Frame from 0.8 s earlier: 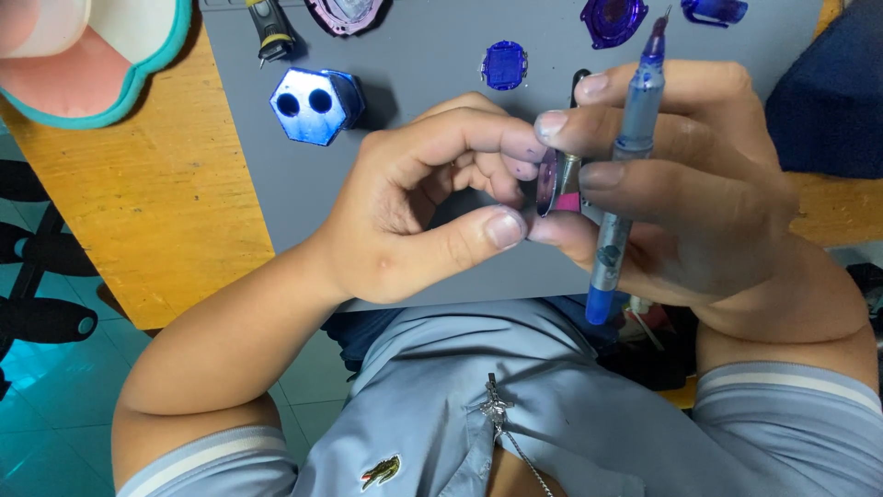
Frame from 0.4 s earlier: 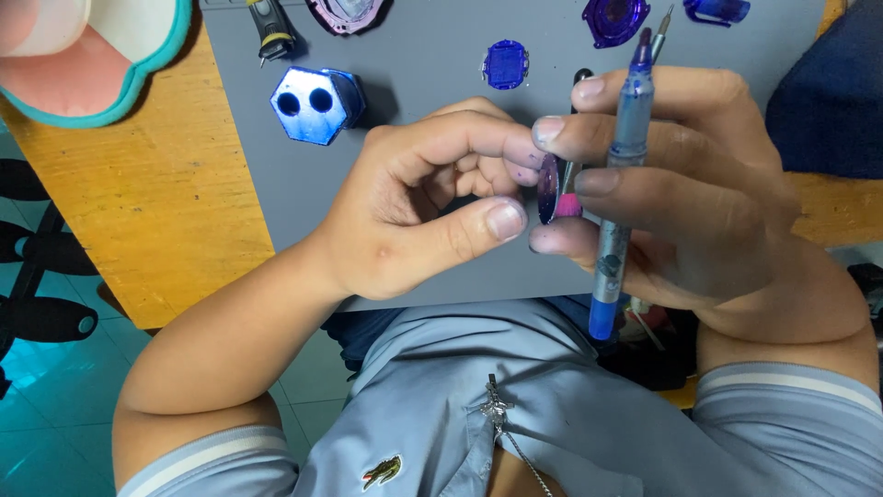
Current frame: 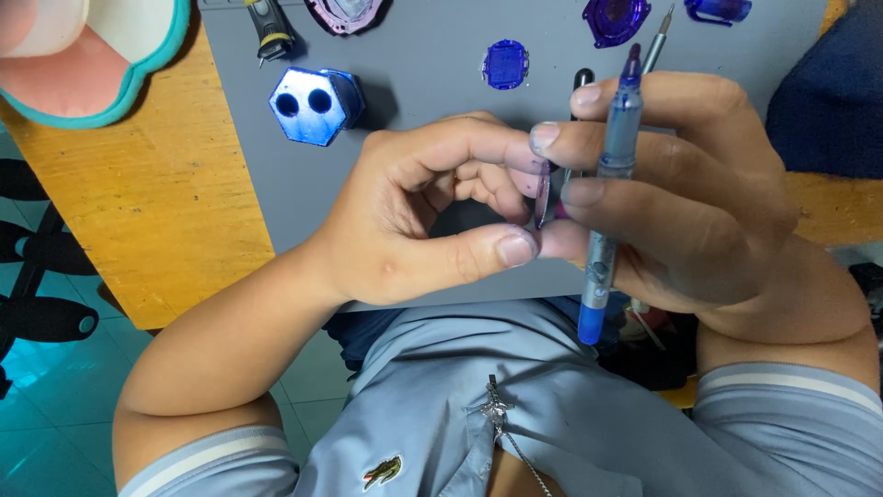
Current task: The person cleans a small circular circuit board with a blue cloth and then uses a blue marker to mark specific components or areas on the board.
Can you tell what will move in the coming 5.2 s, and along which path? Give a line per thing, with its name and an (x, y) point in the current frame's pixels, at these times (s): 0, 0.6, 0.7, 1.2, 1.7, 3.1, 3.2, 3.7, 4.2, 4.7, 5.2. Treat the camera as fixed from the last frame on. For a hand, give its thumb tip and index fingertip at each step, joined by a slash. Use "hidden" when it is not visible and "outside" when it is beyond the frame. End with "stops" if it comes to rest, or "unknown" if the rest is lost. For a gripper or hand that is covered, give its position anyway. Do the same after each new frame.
blue marker with gray barrel: (611, 196) (620, 198) (615, 205) (788, 253) (752, 271) (748, 277) (750, 275) (746, 288) (746, 285) (746, 286) (737, 282)
left hand: (524, 249)/(542, 166) (528, 238)/(536, 186) (530, 246)/(540, 189) (545, 218)/(542, 140) (538, 215)/(543, 140) (541, 214)/(540, 139) (539, 216)/(539, 139) (541, 219)/(537, 141) (541, 219)/(537, 142) (541, 220)/(537, 147) (544, 221)/(534, 149)
right hand: (550, 241)/(575, 188) (534, 231)/(581, 202) (537, 224)/(576, 209) (776, 325)/(689, 235) (633, 256)/(661, 239) (640, 291)/(645, 246) (632, 268)/(651, 236) (640, 292)/(640, 243) (639, 289)/(641, 242) (641, 291)/(638, 244) (640, 293)/(633, 244)

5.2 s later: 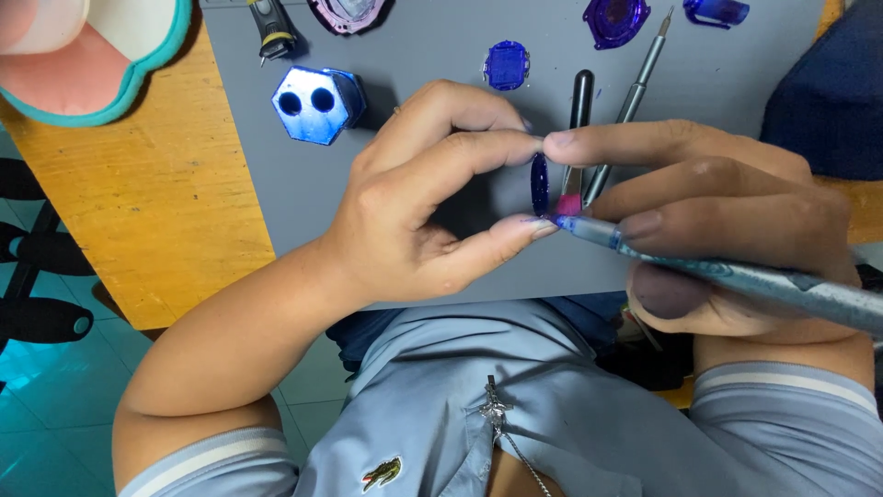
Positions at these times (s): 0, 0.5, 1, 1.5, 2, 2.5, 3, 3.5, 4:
small round dark blue circuit board: (539, 185) (541, 191) (530, 194) (546, 192) (538, 173) (531, 166) (533, 172) (532, 171) (527, 165)
blue marker with gray barrel: (738, 276) (763, 266) (626, 211) (635, 200) (622, 192) (788, 236) (746, 249) (727, 261) (770, 247)
left hand: (546, 216)/(537, 145) (549, 227)/(533, 153) (544, 237)/(528, 171) (549, 246)/(532, 145) (540, 219)/(536, 107) (535, 199)/(532, 115) (534, 202)/(541, 122) (536, 201)/(541, 123) (522, 201)/(536, 115)
right hand: (641, 288)/(634, 240) (662, 237)/(683, 228) (548, 231)/(582, 218) (547, 221)/(602, 199) (547, 201)/(595, 179) (683, 241)/(693, 205) (644, 243)/(650, 199) (630, 259)/(626, 207) (672, 241)/(688, 199)

